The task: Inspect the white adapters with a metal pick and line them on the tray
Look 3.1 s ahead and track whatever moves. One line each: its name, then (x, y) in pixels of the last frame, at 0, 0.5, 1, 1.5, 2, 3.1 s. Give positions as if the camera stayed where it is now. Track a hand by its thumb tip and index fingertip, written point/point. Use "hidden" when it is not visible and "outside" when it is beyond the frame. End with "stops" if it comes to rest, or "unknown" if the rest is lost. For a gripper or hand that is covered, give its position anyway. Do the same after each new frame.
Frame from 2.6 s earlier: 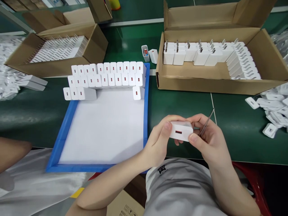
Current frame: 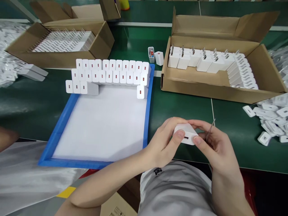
white USB adapter: (185, 134) (188, 138) (186, 138) (185, 139) (183, 129) (172, 137)
thin metal pick: (210, 131) (223, 136) (249, 147) (233, 145) (262, 139) (204, 133)
left hand: (184, 131)/(191, 126) (188, 134)/(189, 132) (187, 133)/(189, 133) (187, 138)/(187, 137) (182, 121)/(185, 126) (175, 145)/(169, 127)

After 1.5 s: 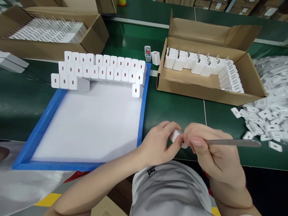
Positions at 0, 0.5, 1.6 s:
white USB adapter: (179, 138) (177, 128) (167, 136)
thin metal pick: (223, 142) (247, 137) (196, 132)
left hand: (181, 137)/(181, 136) (177, 120)/(179, 125) (170, 143)/(164, 126)
right hand: (188, 140)/(194, 154) (243, 131)/(214, 134) (178, 141)/(177, 122)

